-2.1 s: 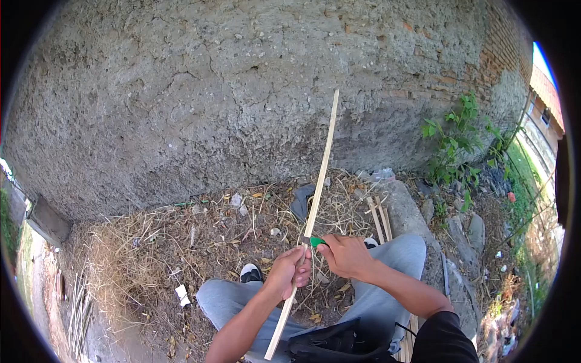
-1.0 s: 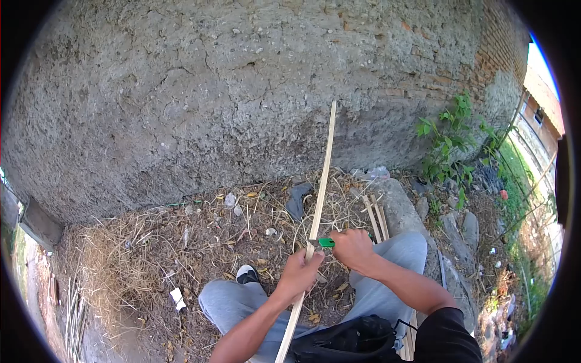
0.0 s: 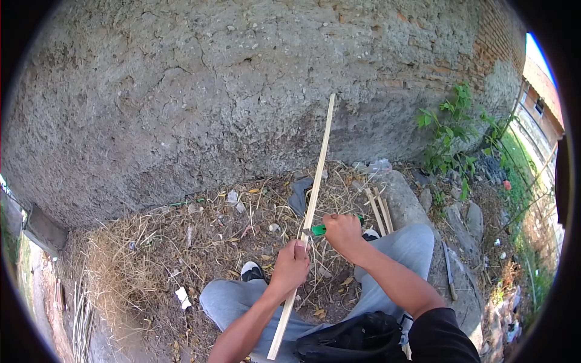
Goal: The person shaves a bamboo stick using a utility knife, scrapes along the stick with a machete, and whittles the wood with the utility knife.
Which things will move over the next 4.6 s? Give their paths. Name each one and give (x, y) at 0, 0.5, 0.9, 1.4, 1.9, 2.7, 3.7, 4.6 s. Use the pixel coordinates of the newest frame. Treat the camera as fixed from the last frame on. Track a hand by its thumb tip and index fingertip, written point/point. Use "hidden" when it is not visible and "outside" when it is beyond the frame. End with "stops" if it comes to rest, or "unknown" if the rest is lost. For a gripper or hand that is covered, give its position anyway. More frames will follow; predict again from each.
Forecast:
long bamboo stick: (309, 222) (312, 236) (309, 223) (306, 238) (314, 223) (334, 184) (326, 194) (326, 217)
green utility knife: (327, 228) (341, 196) (337, 170) (352, 159) (334, 204) (349, 220) (331, 220) (343, 163)
left hand: (303, 244)/(310, 252) (312, 244)/(317, 252) (301, 257)/(306, 265) (271, 305)/(275, 309) (298, 290)/(297, 279) (323, 266)/(321, 274) (320, 266)/(310, 277) (317, 292)/(306, 301)
right hand: (330, 226)/(331, 225) (343, 194)/(345, 196) (340, 168)/(341, 172) (359, 159)/(358, 162) (315, 212)/(330, 219) (341, 225)/(348, 222) (334, 213)/(337, 214) (349, 160)/(349, 164)

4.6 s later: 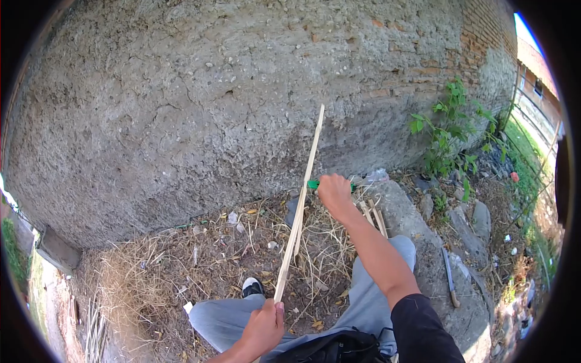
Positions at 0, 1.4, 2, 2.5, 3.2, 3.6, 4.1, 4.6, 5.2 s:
long bamboo stick: (292, 240) (276, 252) (192, 242) (165, 260) (206, 176) (211, 180) (261, 187) (274, 187) (218, 204)
green utility knife: (320, 185) (329, 184) (326, 205) (306, 239) (298, 256) (293, 263) (297, 271) (298, 263) (310, 234)
thin bamboo sliver: (299, 234) (260, 258) (239, 247) (209, 227) (277, 186) (278, 193) (308, 199) (314, 196) (304, 177)
left hand: (284, 305)/(276, 312) (227, 342)/(223, 343) (88, 291)/(65, 283) (89, 250)/(105, 238) (184, 140)/(203, 173) (186, 127)/(207, 165) (257, 132)/(268, 163) (269, 140)/(277, 166) (189, 169)/(212, 204)
right hand: (324, 182)/(325, 185) (332, 197)/(338, 189) (316, 207)/(323, 216) (299, 242)/(309, 252) (298, 260)/(305, 263) (295, 270)/(302, 270) (305, 277)/(308, 278) (304, 270)/(307, 270) (311, 238)/(315, 236)

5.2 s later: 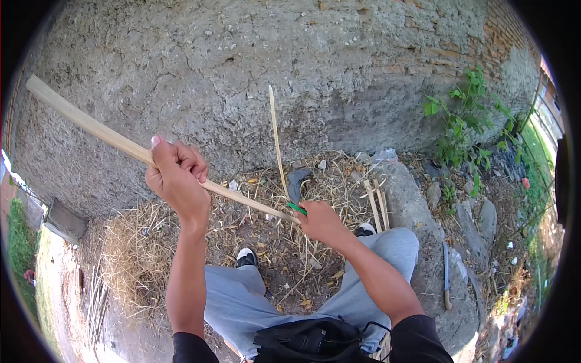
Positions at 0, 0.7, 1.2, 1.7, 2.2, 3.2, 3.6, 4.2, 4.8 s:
long bamboo stick: (182, 172) (161, 209) (172, 229) (179, 226) (188, 228) (238, 215) (236, 215) (230, 220) (216, 220)
green utility knife: (299, 210) (434, 242) (432, 267) (429, 273) (429, 273) hidden hidden hidden hidden
machete: (446, 276) (446, 276) (446, 276) (446, 276) (453, 280) (286, 254) (289, 257) (304, 265) (304, 260)
thin bamboo sliver: (277, 147) (221, 197) (237, 206) (241, 207) (248, 215) (274, 203) (282, 206) (286, 208) (246, 206)
left hand: (154, 136)/(176, 172) (141, 177)/(163, 206) (150, 199)/(173, 222) (153, 192)/(180, 221) (169, 194)/(193, 217) (228, 187)/(241, 206) (225, 185)/(238, 203) (219, 193)/(233, 211) (202, 197)/(217, 212)
right hand: (298, 214)/(304, 212) (429, 244)/(433, 245) (430, 273)/(436, 266) (442, 290)/(450, 285) (454, 288)/(455, 294) (300, 262)/(305, 269) (300, 268)/(298, 276) (303, 272)/(311, 275) (310, 273)/(317, 279)

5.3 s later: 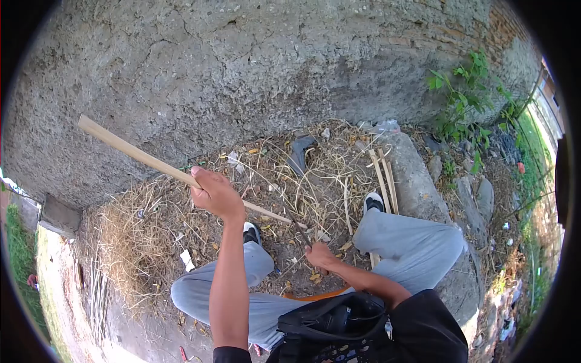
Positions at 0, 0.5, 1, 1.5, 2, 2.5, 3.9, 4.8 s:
long bamboo stick: (218, 194) (220, 197) (221, 183) (224, 191) (225, 191) (223, 203) (254, 259) (264, 260)
machete: (302, 233) (290, 226) (294, 220) (295, 225) (306, 234) (320, 233) (289, 174) (292, 182)
thin bamboo sliver: hidden hidden hidden hidden hidden (281, 251) (293, 294) (293, 294)
left hand: (195, 167)/(212, 183) (196, 171)/(215, 187) (216, 159)/(216, 181) (207, 168)/(219, 188) (205, 168)/(216, 186) (217, 181)/(220, 201) (157, 313)/(169, 322) (262, 264)/(253, 260)
right hand: (304, 247)/(315, 255) (295, 246)/(300, 253) (302, 238)/(305, 245) (298, 239)/(305, 248) (304, 243)/(312, 253) (318, 247)/(327, 256) (286, 234)/(305, 240) (280, 232)/(291, 236)

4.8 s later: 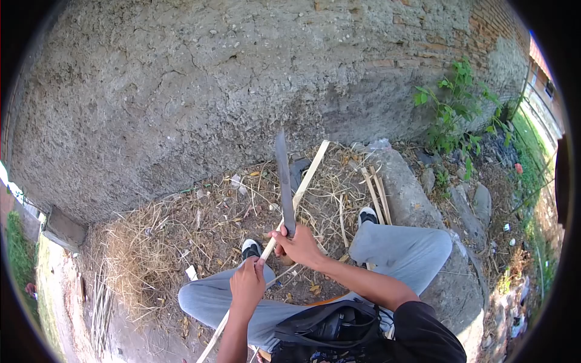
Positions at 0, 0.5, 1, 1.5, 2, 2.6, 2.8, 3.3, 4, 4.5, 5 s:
long bamboo stick: (263, 259) (259, 272) (258, 281) (265, 278) (272, 279) (270, 276) (274, 275) (275, 279) (276, 277) (289, 280) (281, 283)
machete: (286, 192) (280, 238) (275, 234) (282, 237) (284, 246) (281, 247) (288, 228) (308, 199) (299, 222) (292, 251) (295, 242)
left hand: (261, 262)/(254, 260) (258, 268)/(260, 280) (261, 276)/(263, 288) (258, 280)/(268, 295) (269, 280)/(274, 297) (265, 280)/(265, 297) (269, 276)/(267, 293) (270, 281)/(265, 296) (268, 279)/(266, 295) (283, 281)/(288, 293) (277, 283)/(278, 298)
right hand: (276, 233)/(286, 237) (311, 244)/(315, 239) (307, 234)/(314, 232) (306, 247)/(312, 240) (320, 248)/(316, 240) (318, 239)/(316, 233) (318, 240)/(316, 234) (334, 217)/(331, 207) (329, 234)/(327, 226) (325, 254)/(319, 245) (325, 243)/(323, 236)

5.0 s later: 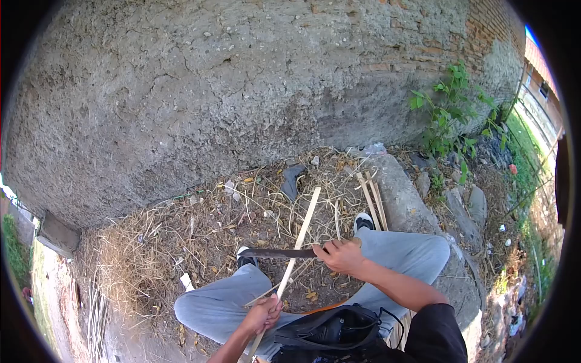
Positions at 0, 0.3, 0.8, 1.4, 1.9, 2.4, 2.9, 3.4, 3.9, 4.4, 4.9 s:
long bamboo stick: (279, 294) (242, 298) (257, 291) (206, 221) (151, 259) (156, 330) (189, 311) (227, 308) (218, 319) (219, 312) (237, 289)
green utility knife: hidden hidden hidden (429, 259) (429, 259) (429, 259) (429, 259) (429, 259) (424, 249) (423, 256) (423, 248)
machete: (292, 253) (387, 171) (490, 214) (493, 259) (475, 301) (457, 285) (451, 281) (448, 278) stops
thin bamboo sliver: (272, 289) (272, 289) (293, 276) (242, 188) hidden hidden hidden hidden hidden hidden hidden
left hand: (275, 294)/(277, 309) (238, 308)/(240, 321) (276, 288)/(263, 284) (218, 221)/(212, 225) (172, 262)/(155, 267) (163, 320)/(162, 326) (200, 306)/(194, 313) (243, 305)/(232, 311) (234, 320)/(224, 325) (228, 311)/(215, 308) (245, 286)/(238, 281)
right hand: (323, 254)/(321, 246) (397, 198)/(399, 200) (479, 234)/(473, 241) (479, 272)/(473, 281) (468, 296)/(468, 300) (445, 305)/(451, 306) (440, 302)/(449, 301) (446, 301)/(458, 297) (421, 257)/(427, 246) (425, 262)/(430, 254) (423, 248)/(420, 249)

